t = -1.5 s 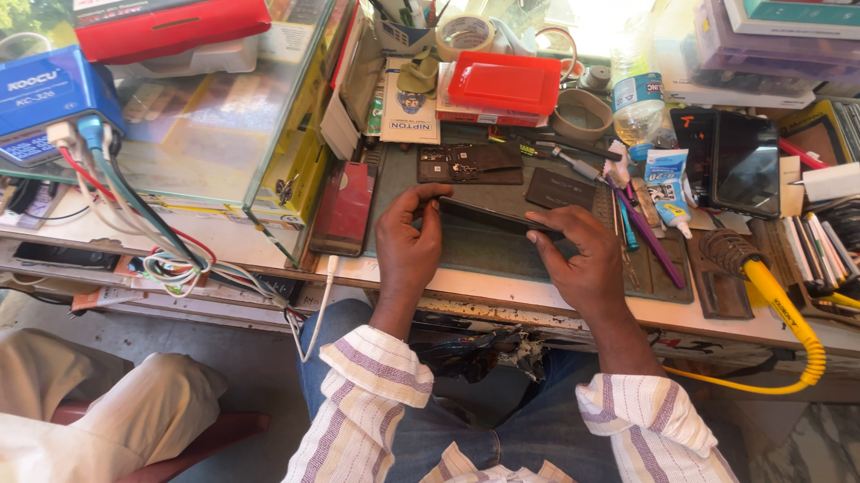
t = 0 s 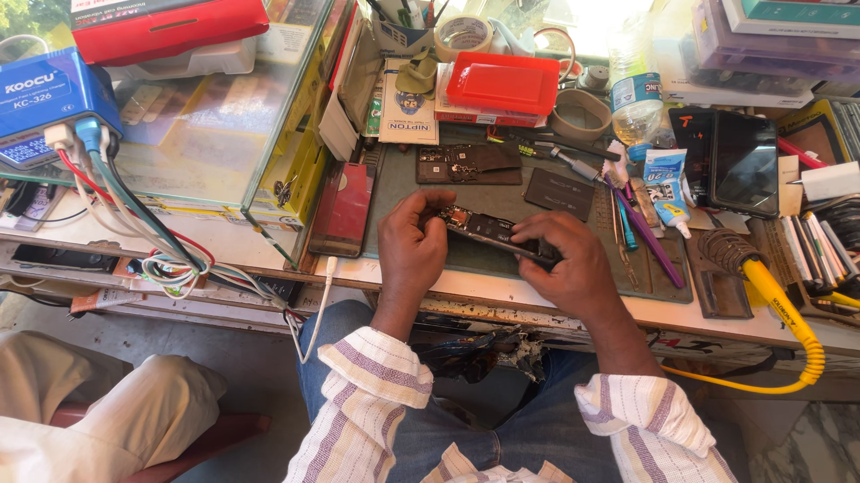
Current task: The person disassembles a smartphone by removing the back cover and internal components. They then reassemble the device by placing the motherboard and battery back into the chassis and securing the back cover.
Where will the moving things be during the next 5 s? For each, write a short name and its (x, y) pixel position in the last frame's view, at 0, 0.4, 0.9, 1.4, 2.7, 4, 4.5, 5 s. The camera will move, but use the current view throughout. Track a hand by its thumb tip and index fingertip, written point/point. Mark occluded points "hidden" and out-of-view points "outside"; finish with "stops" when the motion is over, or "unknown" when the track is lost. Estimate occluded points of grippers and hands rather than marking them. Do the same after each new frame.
purple toothbrush: (646, 235) (646, 235) (646, 235) (646, 235) (646, 235) (594, 215) (521, 217) (506, 220)
right hand: (523, 262)/(521, 240) (505, 267)/(511, 246) (500, 272)/(504, 245) (513, 272)/(505, 245) (560, 239)/(552, 233) (612, 233)/(605, 214) (531, 229)/(515, 206) (522, 232)/(509, 216)

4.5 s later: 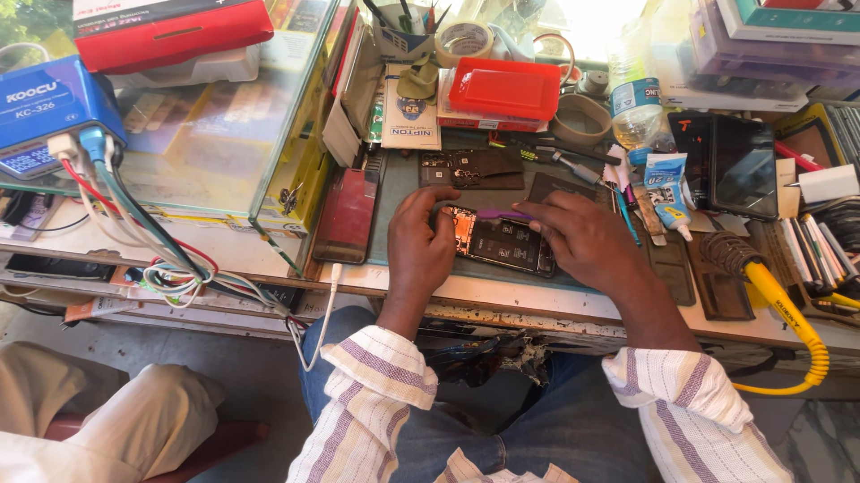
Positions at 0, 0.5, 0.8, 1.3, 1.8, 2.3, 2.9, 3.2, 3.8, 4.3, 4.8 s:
purple toothbrush: (524, 217) (509, 221) (507, 222) (503, 235) (611, 194) (591, 232) (582, 260) (626, 214) (654, 243) stops
left hand: (443, 208)/(453, 192) (441, 210)/(453, 195) (440, 209)/(452, 194) (440, 205)/(451, 194) (446, 209)/(454, 194) (478, 227)/(459, 200) (482, 236)/(465, 204) (482, 222)/(465, 204) (469, 213)/(459, 201) (451, 205)/(455, 193) (489, 241)/(480, 215)
right hand: (534, 229)/(517, 207) (524, 232)/(511, 216) (524, 232)/(507, 219) (526, 248)/(507, 229) (613, 206)/(610, 188) (588, 240)/(583, 226) (575, 267)/(577, 258) (624, 226)/(621, 201) (570, 217)/(566, 192) (550, 210)/(554, 181) (540, 204)/(542, 193)

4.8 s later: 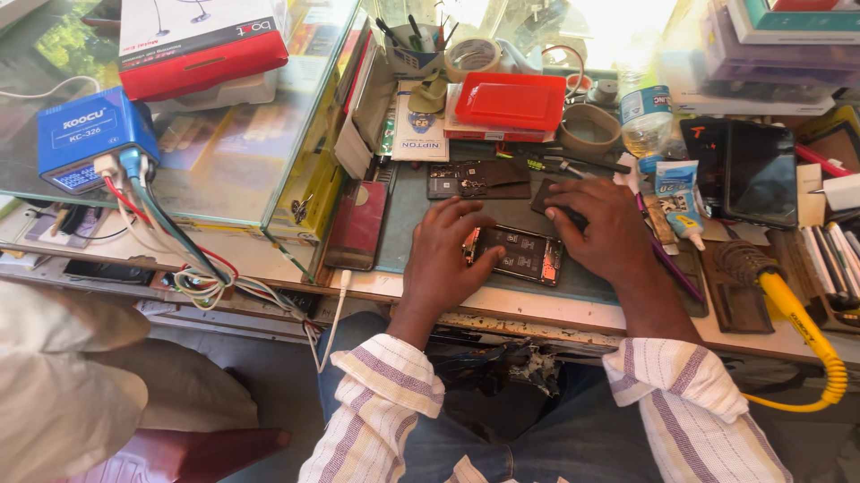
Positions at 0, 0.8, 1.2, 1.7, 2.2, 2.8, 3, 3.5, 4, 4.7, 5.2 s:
black smartphone with open back: (511, 252) (513, 250) (515, 252) (523, 250) (524, 251) (514, 254) (513, 252) (509, 248) (506, 250) (508, 247) (507, 221)
left hand: (497, 250)/(488, 224) (520, 278)/(512, 241) (516, 277)/(512, 242) (512, 273)/(511, 238) (513, 272)/(507, 238) (490, 250)/(493, 224) (469, 236)/(478, 212) (454, 229)/(466, 204) (477, 225)/(458, 196) (454, 208)/(453, 191) (462, 202)/(455, 193)
right hand: (549, 213)/(550, 202) (550, 214)/(548, 208) (548, 217)/(549, 209) (525, 280)/(513, 228) (531, 270)/(514, 228) (549, 240)/(532, 217) (544, 249)/(527, 231) (521, 288)/(514, 230) (523, 303)/(510, 233) (524, 278)/(514, 226) (542, 220)/(542, 211)

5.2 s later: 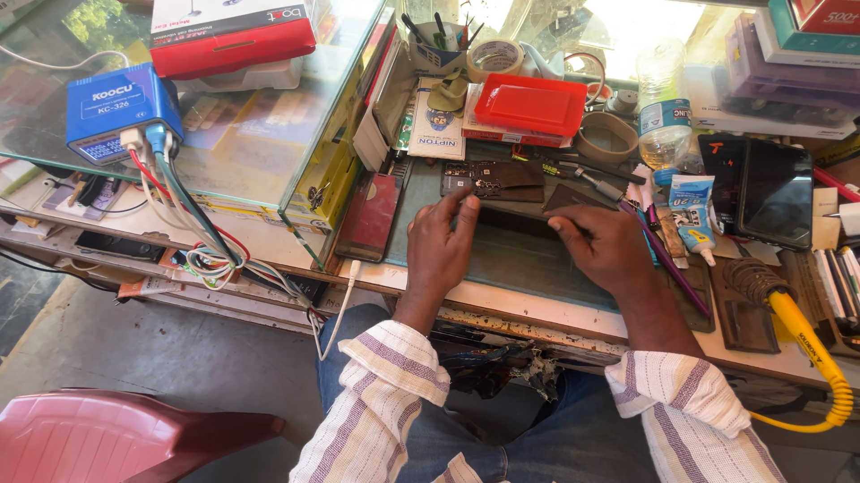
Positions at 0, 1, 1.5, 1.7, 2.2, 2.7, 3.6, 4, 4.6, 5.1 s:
left hand: (475, 201)/(468, 192) (503, 206)/(472, 207) (491, 203)/(477, 210) (494, 203)/(475, 212) (485, 200)/(473, 214) (485, 201)/(470, 194) (501, 210)/(471, 195) (503, 207)/(472, 197) stops
right hand: (552, 224)/(553, 215) (542, 235)/(547, 221) (533, 247)/(541, 222) (534, 246)/(543, 225) (533, 257)/(540, 227) stops

